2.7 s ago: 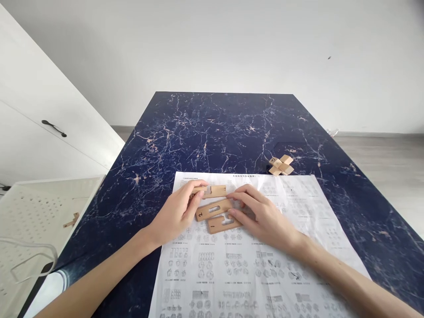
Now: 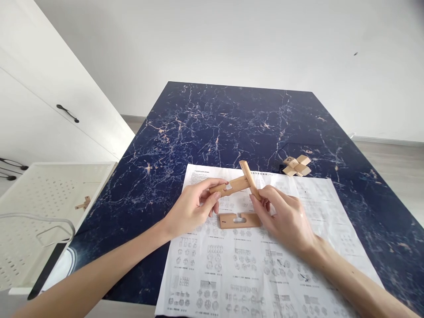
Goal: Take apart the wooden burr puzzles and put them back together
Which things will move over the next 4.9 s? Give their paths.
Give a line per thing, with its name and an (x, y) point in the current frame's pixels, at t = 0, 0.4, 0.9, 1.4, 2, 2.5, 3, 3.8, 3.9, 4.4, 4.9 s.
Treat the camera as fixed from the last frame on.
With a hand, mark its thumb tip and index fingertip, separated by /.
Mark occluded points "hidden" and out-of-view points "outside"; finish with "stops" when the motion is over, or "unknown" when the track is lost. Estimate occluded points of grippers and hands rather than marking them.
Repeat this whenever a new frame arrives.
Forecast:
flat notched wooden piece marked 3: (230, 187) (230, 187) (231, 190) (230, 191) (231, 191) (231, 191) (231, 192) (234, 194) stops
flat slotted wooden piece marked 2: (250, 181) (251, 181) (251, 183) (249, 184) (247, 185) (248, 185) (246, 186) (238, 194) (238, 195) stops
left hand: (225, 194)/(228, 185) (227, 194)/(228, 187) (224, 198)/(230, 190) (227, 199)/(227, 192) (228, 199)/(223, 191) (229, 196)/(221, 189) (230, 197)/(222, 189) (234, 200)/(228, 192) (236, 203)/(232, 195) (236, 208)/(234, 195) (236, 208)/(234, 196)
right hand: (257, 198)/(261, 210) (257, 198)/(260, 210) (259, 199)/(265, 212) (256, 201)/(261, 212) (254, 204)/(260, 214) (253, 203)/(259, 212) (253, 205)/(257, 212) (246, 209)/(249, 216) (247, 208)/(250, 215) (248, 208)/(254, 221) (250, 208)/(256, 222)

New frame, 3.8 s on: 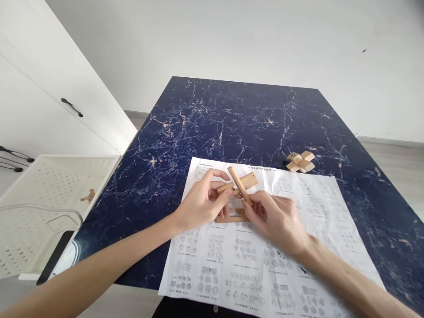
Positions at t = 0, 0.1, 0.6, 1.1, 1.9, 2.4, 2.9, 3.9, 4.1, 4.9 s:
flat notched wooden piece marked 3: (237, 186) (237, 187) (236, 189) (237, 190) (229, 175) (227, 177) (235, 188) (241, 212) stops
flat slotted wooden piece marked 2: (240, 186) (240, 188) (243, 189) (243, 189) (233, 172) (232, 177) (239, 188) (241, 218) (240, 218) (236, 218)
flat notched wooden piece marked 1: (236, 216) (236, 216) (236, 216) (236, 216) (233, 216) (231, 225) (263, 187) (258, 201) (262, 207) (257, 207)
left hand: (238, 191)/(231, 184) (239, 195)/(235, 187) (239, 199)/(237, 188) (239, 199)/(236, 188) (229, 182)/(223, 177) (226, 177)/(227, 177) (234, 185)/(227, 185) (244, 199)/(237, 207) (243, 200)/(237, 208) (242, 196)/(234, 206)
right hand: (249, 201)/(251, 208) (249, 200)/(252, 207) (251, 200)/(256, 213) (252, 200)/(258, 214) (239, 214)/(245, 208) (238, 229)/(241, 224) (272, 189)/(265, 188) (269, 203)/(275, 207) (269, 204)/(277, 209) (262, 211)/(261, 193)

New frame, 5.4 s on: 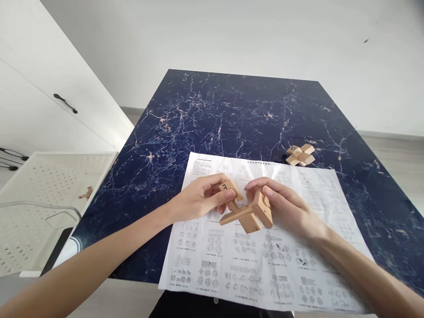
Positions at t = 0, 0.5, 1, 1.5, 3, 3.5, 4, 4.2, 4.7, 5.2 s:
flat notched wooden piece marked 3: (239, 206) (238, 203) (238, 204) (238, 194) (239, 195) (242, 203) (243, 205) (244, 208) (254, 204) (292, 170)
flat slotted wooden piece marked 2: (238, 215) (252, 212) (253, 213) (255, 199) (255, 200) (255, 213) (254, 210) (254, 209) (259, 193) (302, 170)
flat notched wooden piece marked 1: (262, 208) (248, 222) (248, 223) (250, 209) (248, 210) (245, 220) (236, 216) (236, 214) (244, 202) (287, 170)
left hand: (241, 195)/(235, 202) (243, 202)/(236, 207) (240, 203)/(236, 210) (246, 206)/(244, 178) (246, 216)/(248, 187) (242, 222)/(250, 183) (245, 241)/(255, 181) (243, 231)/(256, 200) (244, 222)/(249, 182) (235, 197)/(238, 182)
right hand: (263, 189)/(248, 192) (254, 195)/(251, 203) (252, 195)/(250, 203) (256, 184)/(251, 195) (253, 189)/(251, 199) (252, 201)/(249, 203) (246, 202)/(245, 202) (247, 201)/(244, 201) (265, 186)/(260, 189) (315, 168)/(304, 171)

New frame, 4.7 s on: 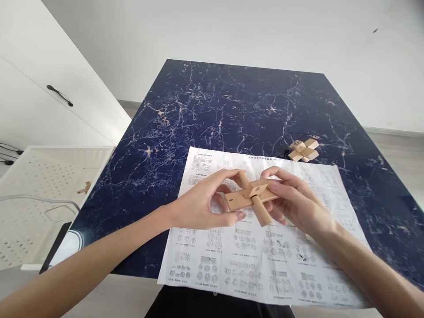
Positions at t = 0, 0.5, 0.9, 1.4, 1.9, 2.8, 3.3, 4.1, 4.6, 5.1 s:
flat notched wooden piece marked 3: (254, 200) (294, 166) (300, 170) (316, 181) (314, 171) (323, 176) stops
flat slotted wooden piece marked 2: (260, 189) (305, 165) (309, 169) (325, 179) (321, 177) (324, 181) stops
flat notched wooden piece marked 1: (244, 198) (289, 166) (296, 170) (312, 180) (309, 173) (330, 177) stops
left hand: (245, 219)/(250, 177) (236, 193)/(238, 177) (231, 185)/(233, 174) (229, 181)/(230, 175) (222, 170)/(223, 167) (219, 169)/(222, 170) (218, 170)/(222, 169) (217, 166)/(219, 169) (216, 168)/(219, 170) (217, 168)/(221, 172)
right hand: (267, 181)/(262, 185) (318, 164)/(307, 167) (317, 165)/(309, 168) (331, 166)/(329, 165) (323, 155)/(323, 157) (276, 207)/(260, 205) (237, 180)/(233, 182) (260, 153)/(257, 158) (276, 145)/(282, 129) (276, 146)/(288, 123)

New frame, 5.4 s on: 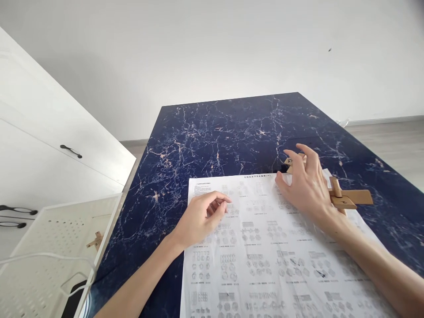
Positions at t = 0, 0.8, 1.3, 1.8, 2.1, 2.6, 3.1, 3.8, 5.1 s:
chunky wooden burr puzzle: (293, 164) (284, 169) (279, 174) (264, 185) (255, 197) (239, 205) (234, 210) (236, 214) (238, 219)
left hand: (228, 205)/(232, 206) (228, 203)/(232, 205) (230, 204)/(233, 206) (232, 205)/(233, 206) (230, 202)/(230, 203) (230, 213)/(229, 190) (238, 223)/(238, 197) (246, 234)/(241, 200) (251, 241)/(245, 200)
right hand: (279, 172)/(282, 151) (278, 173)/(279, 155) (275, 174)/(272, 168) (269, 189)/(267, 182) (261, 201)/(259, 194) (259, 209)/(254, 204) (254, 218)/(251, 211) (250, 222)/(248, 215) (253, 223)/(267, 233)

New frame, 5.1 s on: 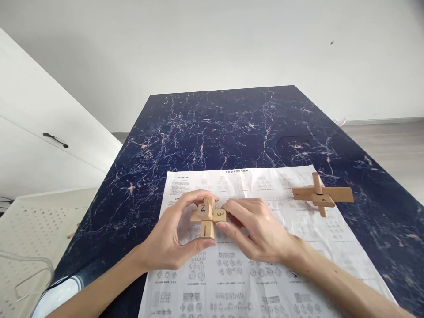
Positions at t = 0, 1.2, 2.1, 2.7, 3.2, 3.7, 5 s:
chunky wooden burr puzzle: (208, 216) (211, 223) (206, 224) (207, 237) (208, 233) (211, 217) (200, 209)
left hand: (216, 242)/(213, 197) (219, 254)/(223, 205) (214, 251)/(221, 210) (198, 238)/(219, 256) (204, 241)/(228, 227) (220, 269)/(217, 194) (199, 205)/(194, 183)
right hand: (220, 222)/(234, 233) (221, 227)/(239, 236) (216, 233)/(232, 240) (221, 247)/(218, 235) (221, 241)/(224, 238) (222, 225)/(226, 225) (217, 224)/(236, 234)

